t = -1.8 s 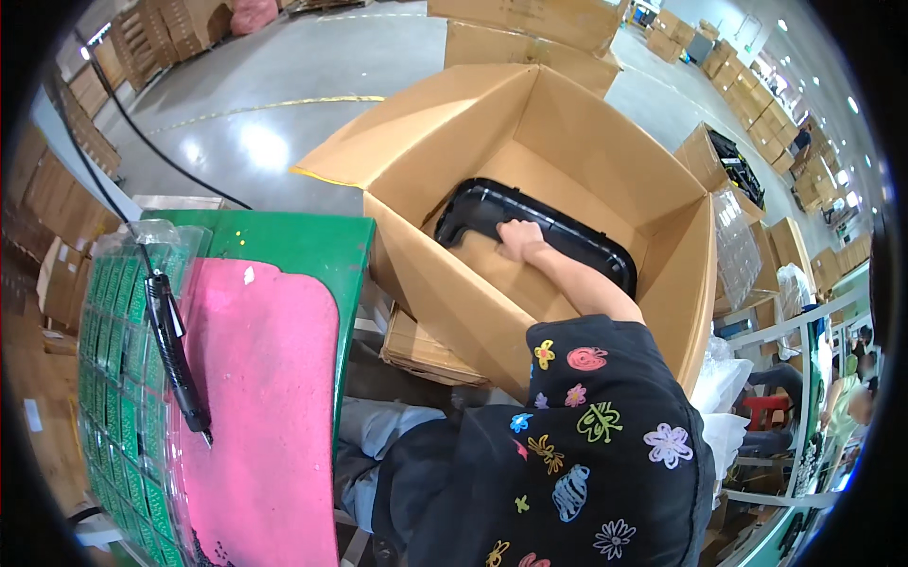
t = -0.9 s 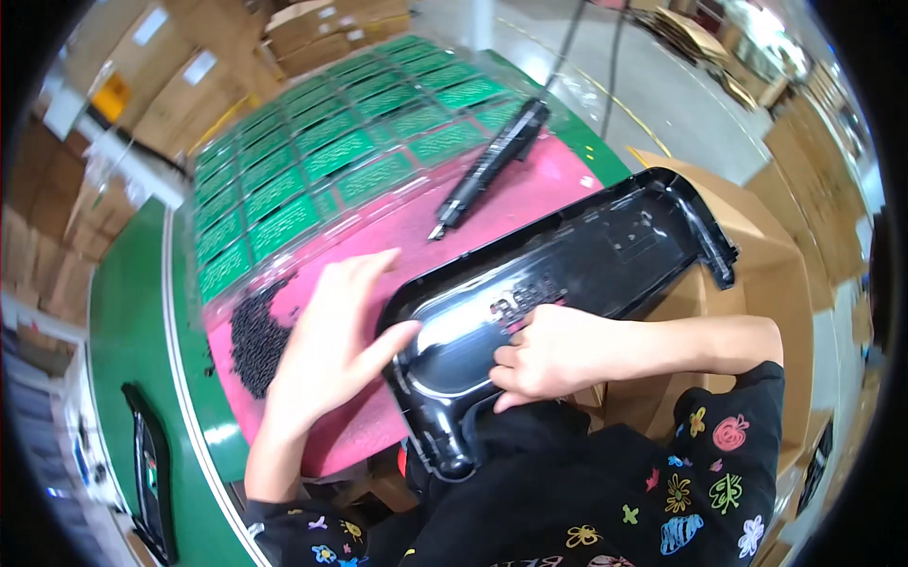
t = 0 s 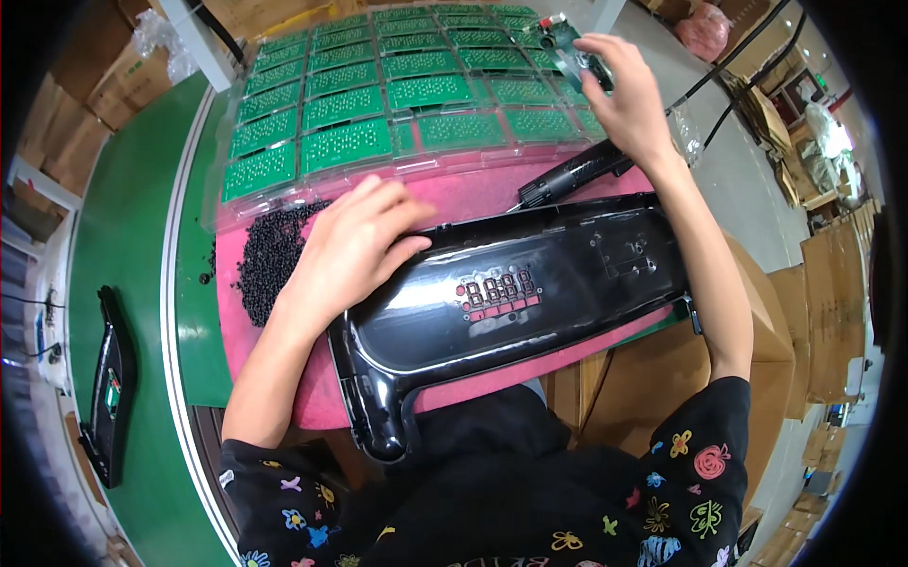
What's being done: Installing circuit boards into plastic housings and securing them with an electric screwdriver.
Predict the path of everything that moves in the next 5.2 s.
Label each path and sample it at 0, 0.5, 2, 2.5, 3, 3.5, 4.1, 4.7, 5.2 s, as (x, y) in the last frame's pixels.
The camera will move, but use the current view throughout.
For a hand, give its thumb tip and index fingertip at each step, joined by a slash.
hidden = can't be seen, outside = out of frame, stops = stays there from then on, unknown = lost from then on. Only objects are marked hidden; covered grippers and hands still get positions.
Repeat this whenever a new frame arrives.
black plastic housing: (518, 295) (494, 309) stops
green circuit board: (567, 51) (484, 234) (476, 290) (468, 287) (478, 284) (490, 282) stops
black electric screwdriver: (579, 173) (579, 173) (579, 173) (579, 173) (579, 173) (579, 173) (493, 100) (487, 211) (552, 243)
left hand: (415, 246)/(423, 210) (416, 255)/(432, 184) (424, 327)/(416, 266) (412, 322)/(404, 262) (420, 321)/(410, 252) (311, 233)/(307, 219) (310, 219)/(310, 213) (413, 256)/(408, 239) (408, 265)/(411, 250)
right hand: (587, 73)/(580, 39) (508, 209)/(492, 197) (535, 302)/(527, 246) (523, 299)/(514, 242) (533, 300)/(520, 235) (627, 122)/(622, 99) (509, 52)/(499, 54) (737, 231)/(636, 116) (765, 301)/(630, 167)

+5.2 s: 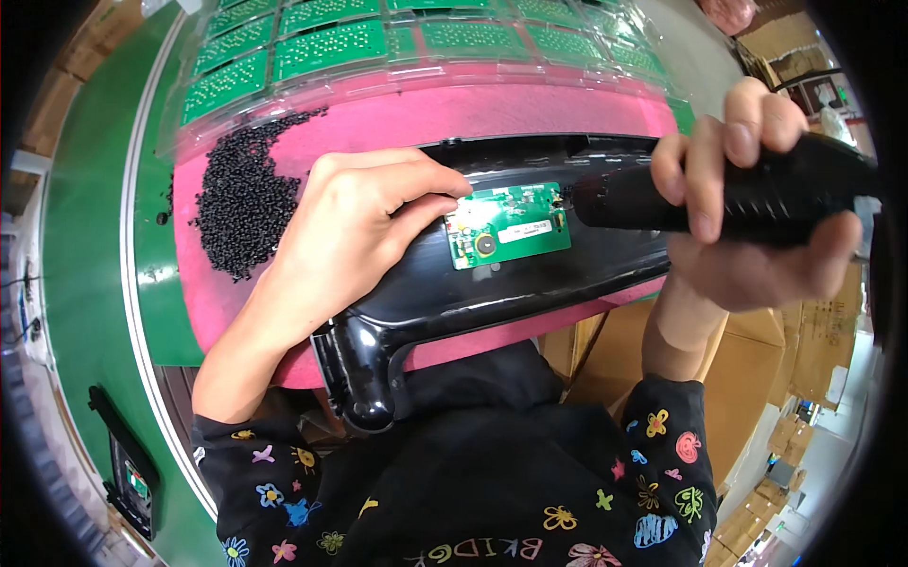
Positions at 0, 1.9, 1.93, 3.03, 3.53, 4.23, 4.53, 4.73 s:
black electric screwdriver: (717, 191) (665, 357) (664, 358) (656, 317) (674, 307) (689, 360) (692, 372) (676, 363)
left hand: (447, 203)/(455, 184) (494, 287)/(491, 264) (494, 286)/(491, 264) (477, 232)/(456, 224) (480, 258)/(471, 242) (494, 285)/(507, 262) (468, 244)/(482, 236) (487, 236)/(484, 227)
right hand: (853, 281)/(776, 133) (765, 495)/(802, 387) (756, 504)/(798, 397) (719, 402)/(635, 250) (726, 363)/(632, 230) (839, 396)/(811, 296) (817, 401)/(767, 296) (790, 409)/(717, 294)

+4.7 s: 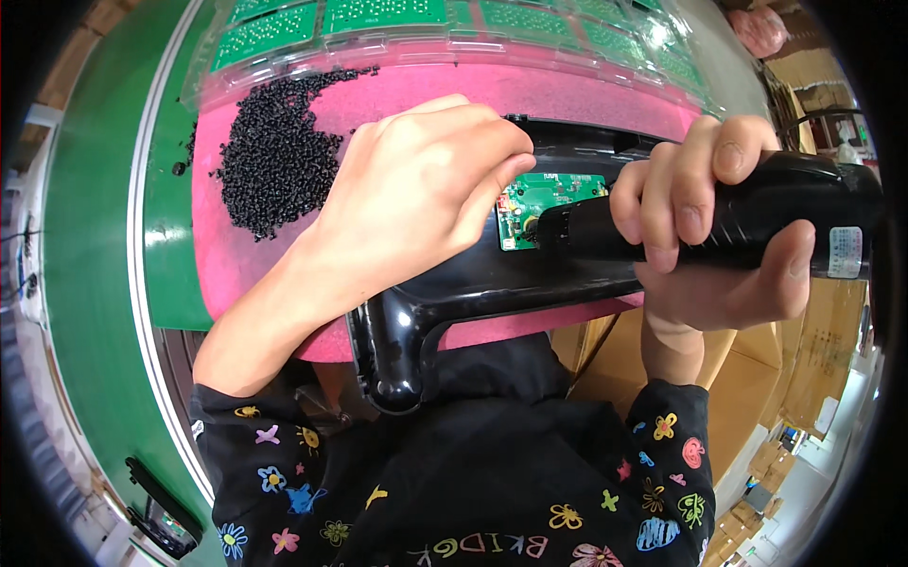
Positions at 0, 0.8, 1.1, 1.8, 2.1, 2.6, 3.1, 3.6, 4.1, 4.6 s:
black electric screwdriver: (709, 217) (701, 272) (710, 293) (711, 254) (720, 232) (725, 204) (734, 249) (740, 247) (757, 196) (745, 186)
left hand: (508, 158)/(505, 150) (511, 200)/(512, 177) (506, 225)/(502, 209) (521, 199)/(501, 190) (524, 201)/(510, 189) (519, 203)/(510, 187) (524, 219)/(523, 200) (536, 221)/(537, 203) (508, 198)/(526, 174) (511, 207)/(529, 186)
right hand: (828, 245)/(727, 146) (700, 406)/(625, 223) (792, 424)/(747, 255) (713, 423)/(662, 269) (746, 403)/(668, 224) (740, 358)/(626, 176) (854, 398)/(844, 232) (858, 368)/(842, 230) (835, 231)/(775, 149) (821, 229)/(761, 143)

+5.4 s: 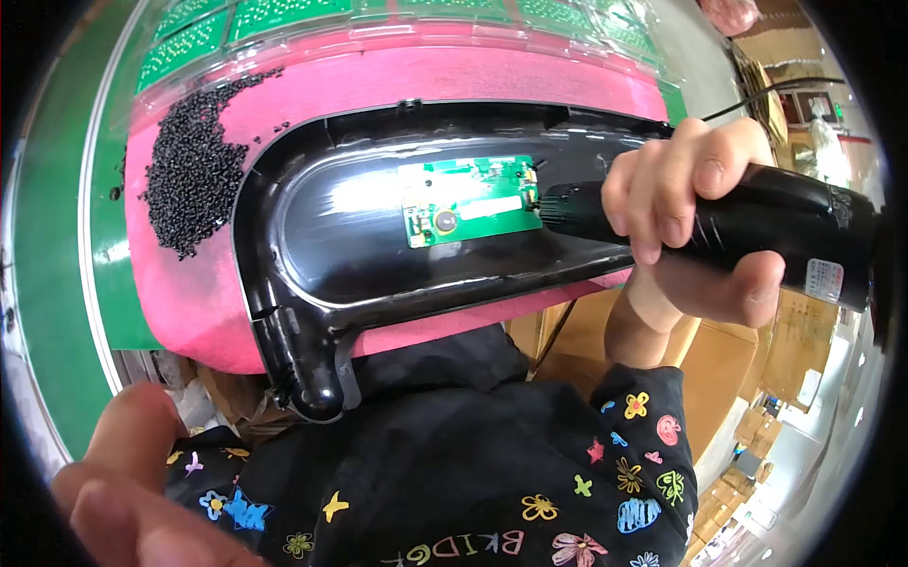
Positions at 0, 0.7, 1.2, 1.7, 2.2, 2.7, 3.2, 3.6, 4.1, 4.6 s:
black plastic housing: (468, 220) (468, 220) (468, 220) (490, 185) hidden hidden hidden hidden hidden hidden
green circuit board: (471, 200) (471, 200) (471, 200) (422, 187) hidden hidden hidden hidden hidden hidden
black electric screwdriver: (709, 220) (712, 200) (630, 53) (619, 54) stops
large open cardboard box: (638, 347) (638, 347) (638, 347) (638, 347) (638, 347) (638, 347) (638, 347) (669, 427) (661, 442) (663, 429)
right hand: (785, 317)/(711, 166) (776, 271)/(681, 152) (695, 59)/(674, 55) (428, 321)/(449, 293) (418, 395)/(460, 394) (353, 407)/(386, 405) (455, 322)/(462, 307) (587, 409)/(601, 410) (593, 433)/(611, 446) (584, 459)/(576, 425)

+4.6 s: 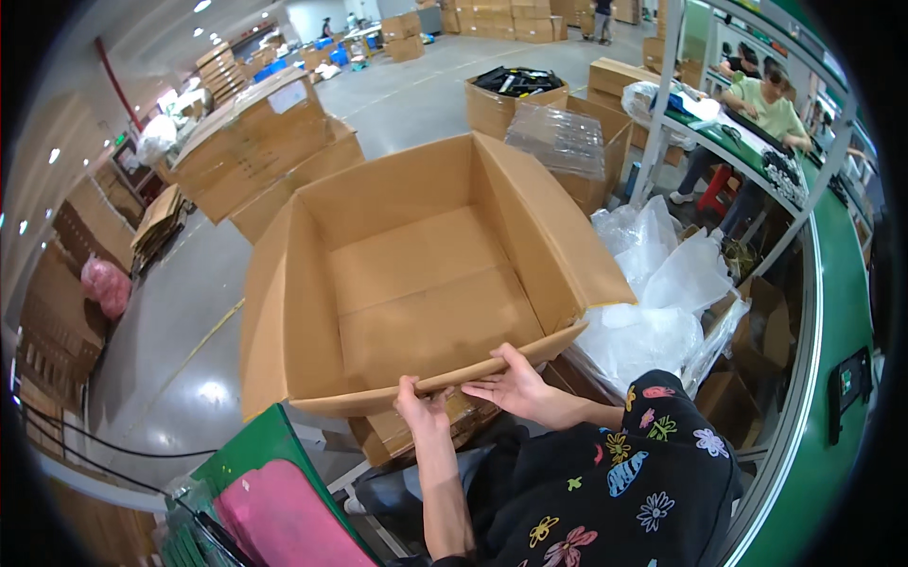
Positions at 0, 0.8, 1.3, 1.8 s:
large open cardboard box: (423, 276) (250, 113) (231, 99) hidden
left hand: (411, 376)/(413, 373) (222, 203)/(232, 174) (471, 459)/(479, 450) unknown
right hand: (496, 346)/(479, 356) (284, 61)/(283, 36) (363, 392)/(358, 396) (413, 459)/(406, 465)

